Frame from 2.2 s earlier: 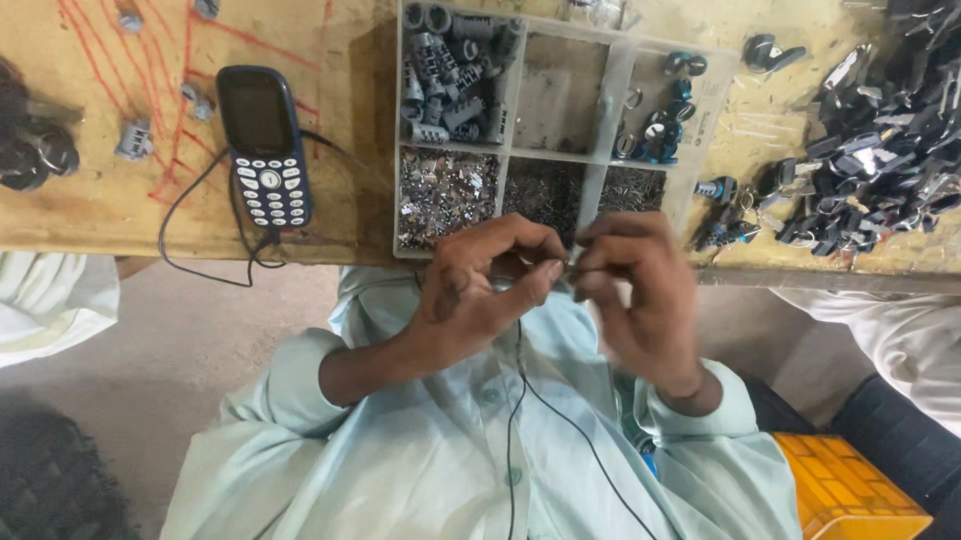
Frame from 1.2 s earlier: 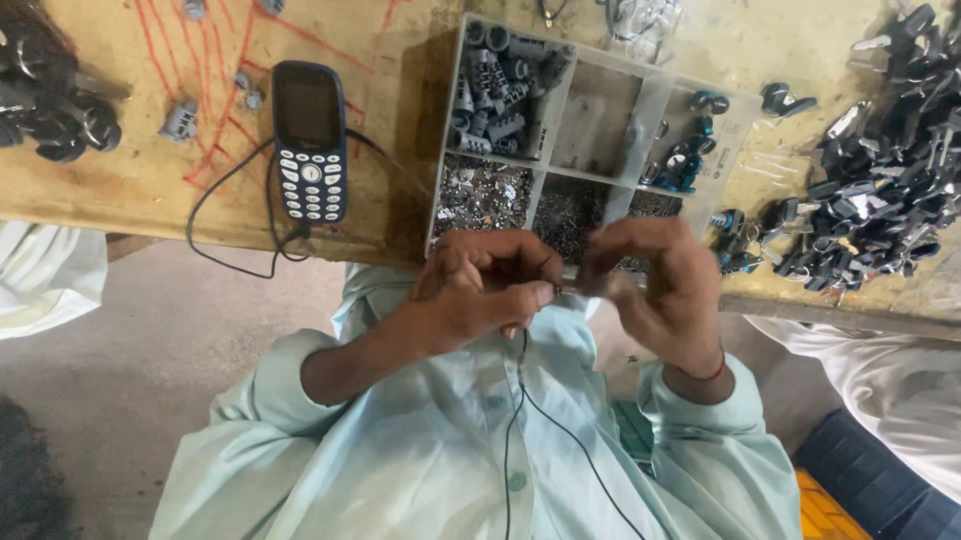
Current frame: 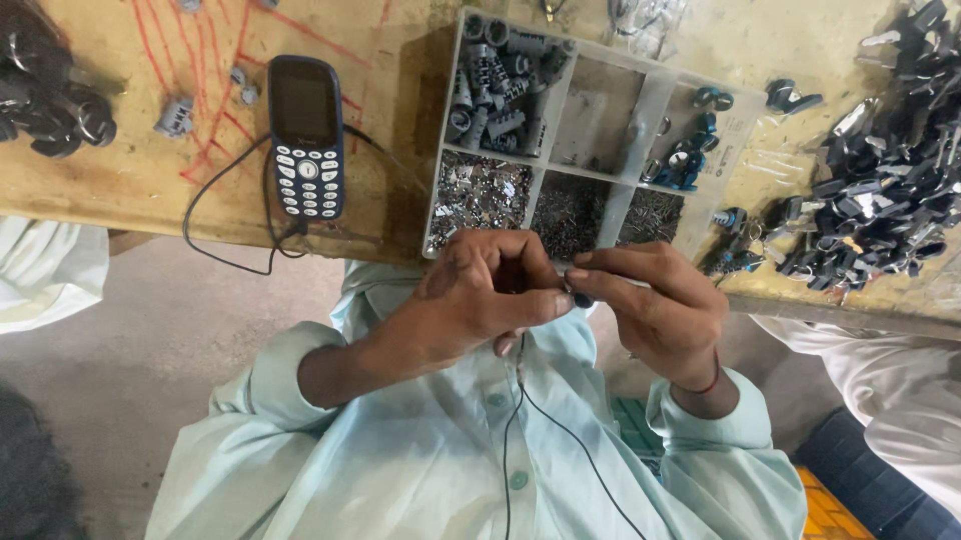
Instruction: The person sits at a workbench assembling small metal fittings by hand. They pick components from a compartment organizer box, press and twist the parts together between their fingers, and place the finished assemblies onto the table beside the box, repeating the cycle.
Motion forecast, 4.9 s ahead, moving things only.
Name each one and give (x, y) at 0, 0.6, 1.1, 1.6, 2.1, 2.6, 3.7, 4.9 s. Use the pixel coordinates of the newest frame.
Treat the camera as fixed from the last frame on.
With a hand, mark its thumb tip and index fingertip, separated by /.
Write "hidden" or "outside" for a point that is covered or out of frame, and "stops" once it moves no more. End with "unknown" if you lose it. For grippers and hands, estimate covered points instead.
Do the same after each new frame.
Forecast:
bunch of keys with lock cylinders: (731, 243) (731, 243) (731, 243) (731, 243) (731, 243) (731, 243) (731, 243) (779, 194)
grey lock cylinder: (580, 294) (580, 290) (583, 287) (580, 279) (579, 273) (581, 262) (570, 300) (582, 302)
blue lock cap: hidden hidden hidden hidden hidden (661, 217) (579, 308) (595, 308)
left hand: (563, 304)/(543, 301) (565, 301)/(541, 299) (573, 301)/(547, 297) (569, 284)/(552, 287) (566, 279)/(570, 252) (554, 286)/(579, 273) (561, 307)/(585, 279) (577, 318)/(609, 292)
right hand: (600, 283)/(582, 273) (597, 278)/(583, 270) (599, 276)/(587, 269) (609, 280)/(591, 264) (584, 280)/(592, 242) (665, 219)/(659, 200) (612, 300)/(628, 252) (770, 208)/(793, 201)

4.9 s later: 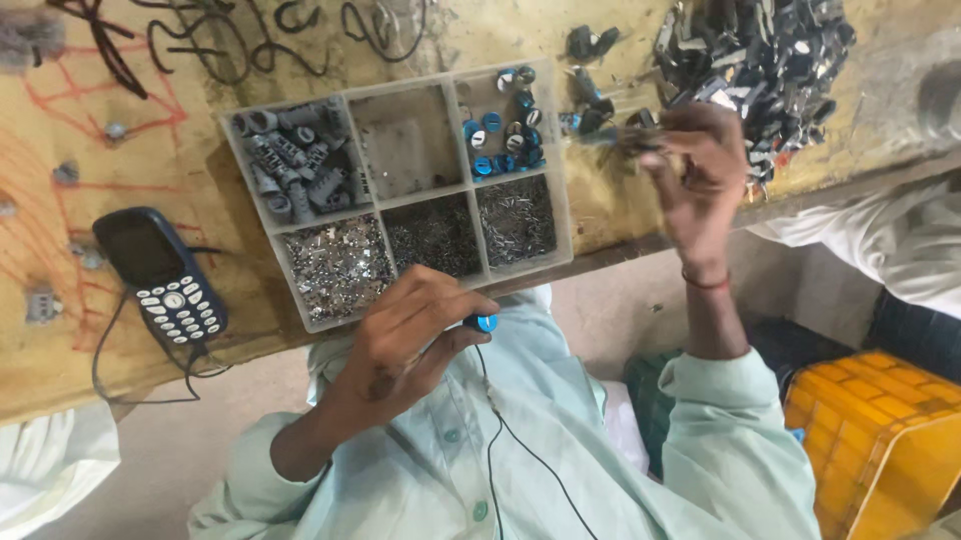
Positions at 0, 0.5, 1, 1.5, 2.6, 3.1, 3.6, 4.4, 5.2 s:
bunch of keys with lock cylinders: (631, 138) (571, 255) (568, 274) hidden (616, 165) stops
grey lock cylinder: (471, 321) (500, 313) hidden hidden hidden hidden hidden hidden hidden
blue lock cap: (486, 321) (512, 309) hidden hidden hidden hidden hidden hidden hidden
small metal shutter piece: hidden hidden hidden hidden (420, 264) (458, 267) (448, 275) (456, 272) (467, 280)
left hand: (481, 335)/(485, 304) (495, 320)/(496, 283) (489, 337)/(474, 325) (346, 280)/(339, 257) (409, 265)/(412, 251) (436, 289)/(438, 266) (440, 283)/(425, 267) (443, 286)/(452, 278) (452, 288)/(462, 277)
right hand: (637, 152)/(650, 138) (546, 290)/(541, 275) (536, 344)/(472, 292) (568, 179)/(568, 147) (473, 248)/(470, 243) (471, 261)/(465, 270) (462, 271)/(466, 258) (472, 267)/(475, 244) (480, 284)/(486, 272)

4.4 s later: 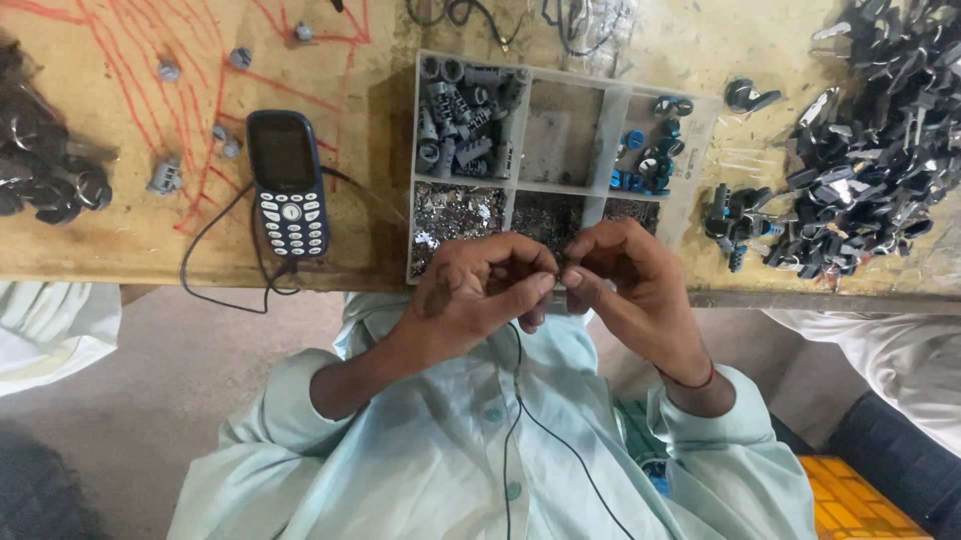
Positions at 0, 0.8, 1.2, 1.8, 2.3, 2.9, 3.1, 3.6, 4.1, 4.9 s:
grey lock cylinder: hidden hidden hidden hidden (524, 89) (561, 280) (557, 285) (558, 291) (548, 289) (549, 308)
small metal shutter piece: (559, 274) (570, 285) (573, 296) (557, 312) (535, 281) (543, 281) (543, 285) hidden hidden hidden
left hand: (546, 284)/(552, 278) (558, 289)/(564, 281) (556, 298)/(567, 291) (548, 320)/(555, 310) (527, 281)/(535, 275) (541, 290)/(532, 286) (543, 293)/(528, 291) (544, 296)/(530, 298) (546, 306)/(545, 286) (541, 330)/(556, 304)
right hand: (574, 275)/(583, 254) (580, 293)/(589, 284) (576, 310)/(583, 302) (560, 322)/(574, 310) (520, 90)/(553, 76) (571, 279)/(571, 252) (578, 281)/(565, 265) (578, 282)/(568, 272) (582, 272)/(586, 242) (567, 328)/(571, 293)

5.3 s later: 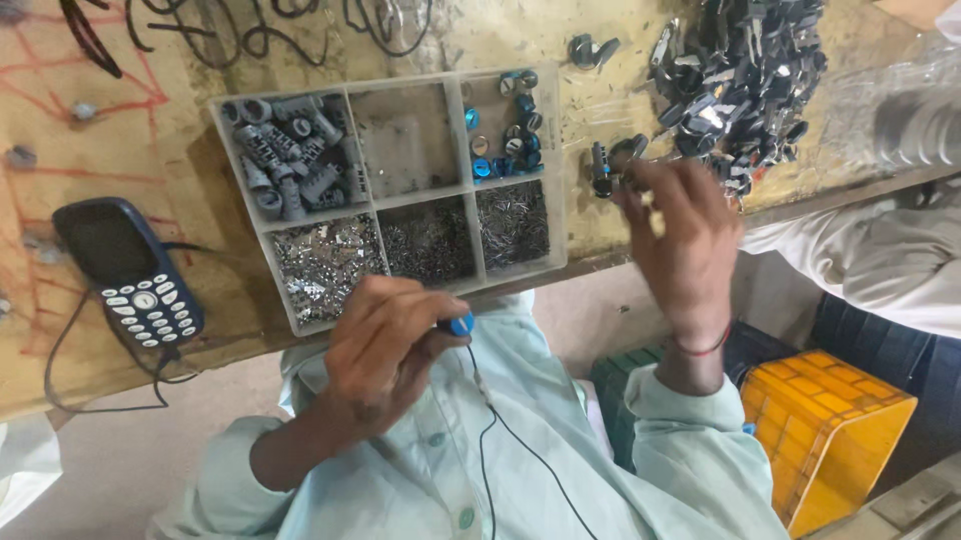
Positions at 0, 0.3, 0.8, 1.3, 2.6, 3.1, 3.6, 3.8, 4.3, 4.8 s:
bunch of keys with lock cylinders: (619, 165) (619, 165) (615, 170) (645, 173) (574, 257) (598, 220) (598, 191) stops
grey lock cylinder: (447, 324) (461, 308) (461, 308) (463, 310) (505, 333) hidden hidden hidden hidden hidden
blue lock cap: (463, 322) (478, 307) (476, 309) (478, 311) (515, 333) hidden hidden hidden hidden hidden
small metal shutter piece: hidden hidden hidden hidden hidden hidden hidden hidden (342, 282) (408, 297)
left hand: (464, 325)/(455, 298) (473, 318)/(472, 289) (475, 327)/(472, 294) (475, 329)/(472, 296) (513, 347)/(507, 320) (324, 281)/(324, 250) (340, 303)/(330, 292) (347, 301)/(323, 296) (345, 298)/(335, 278) (399, 303)/(406, 288)
right hand: (613, 214)/(610, 193) (684, 164)/(686, 164) (632, 184)/(638, 166) (688, 180)/(682, 154) (542, 317)/(498, 279) (561, 194)/(551, 180) (449, 259)/(445, 245) (454, 243)/(445, 232) (467, 246)/(457, 236) (464, 267)/(458, 261)

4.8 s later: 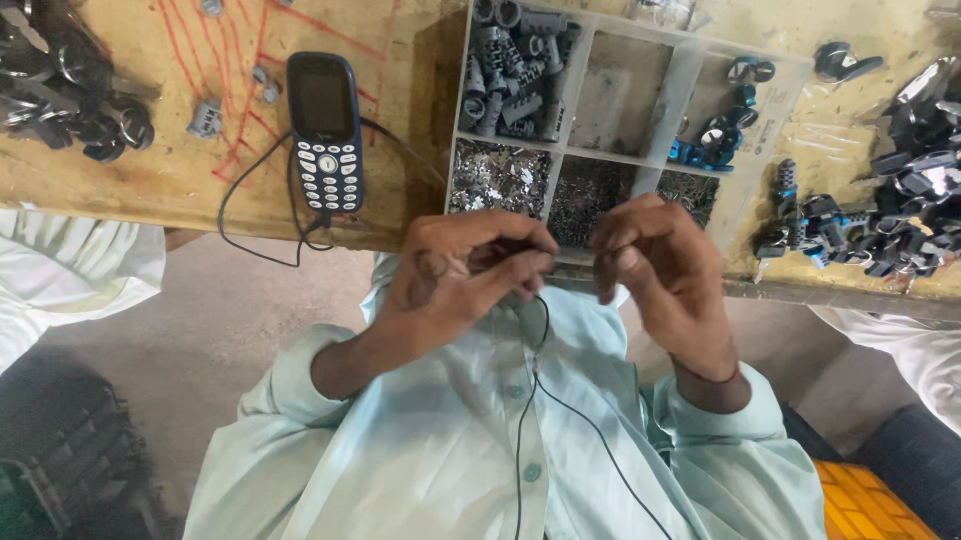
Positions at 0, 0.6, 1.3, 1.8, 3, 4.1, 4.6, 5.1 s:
grey lock cylinder: hidden hidden hidden hidden hidden (605, 226) (596, 264) (589, 267)
small metal shutter piece: (553, 256) (614, 266) (585, 269) (596, 273) (589, 299) (569, 257) (580, 269) (575, 265)
left hand: (543, 259)/(553, 247) (586, 288)/(604, 270) (583, 271)/(580, 260) (584, 275)/(582, 263) (574, 310)/(575, 298) (560, 260)/(570, 256) (581, 282)/(568, 273) (576, 274)/(557, 270)
right hand: (621, 248)/(617, 240) (617, 268)/(629, 259) (667, 240)/(684, 222) (679, 245)/(691, 238) (601, 328)/(608, 286) (596, 246)/(595, 201) (616, 253)/(603, 239) (619, 268)/(605, 250)

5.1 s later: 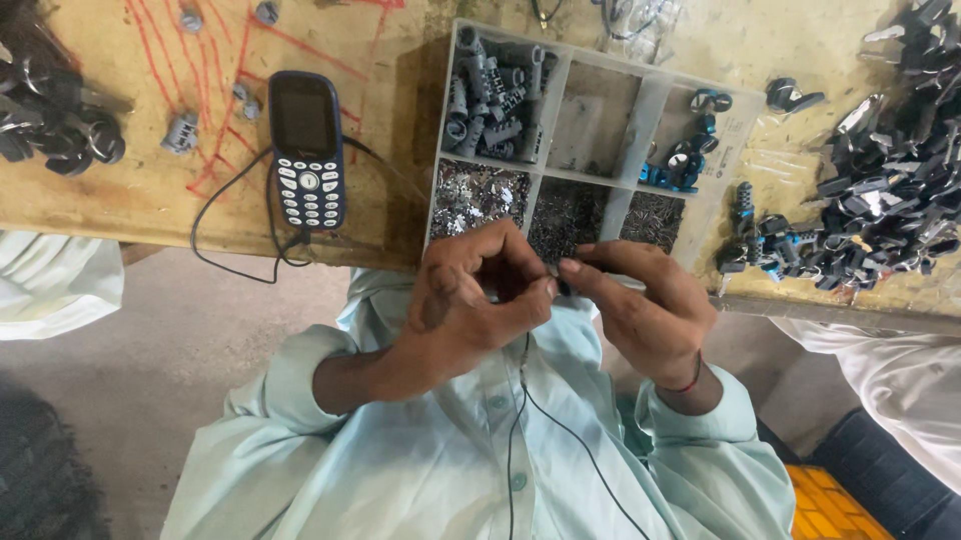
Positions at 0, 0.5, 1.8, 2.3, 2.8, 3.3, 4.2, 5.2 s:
bunch of keys with lock cylinders: (755, 243) (755, 243) (755, 243) (763, 247) (744, 304) (769, 308) (718, 318) (733, 296)
grey lock cylinder: (565, 282) (561, 291) (550, 318) (551, 308) (592, 323) (582, 318) hidden hidden
blue lock cap: hidden hidden (556, 325) (562, 312) (607, 322) (594, 319) hidden hidden
left hand: (552, 289)/(534, 285) (552, 300)/(561, 281) (545, 320)/(567, 304) (557, 311)/(569, 289) (602, 327)/(615, 301) (575, 315)/(601, 294) (567, 332)/(600, 309) (585, 345)/(595, 323)
right hand: (592, 283)/(579, 266) (672, 154)/(683, 147) (579, 331)/(581, 279) (731, 282)/(751, 290) (678, 343)/(683, 322) (644, 344)/(654, 300) (585, 327)/(614, 306) (596, 337)/(590, 255)

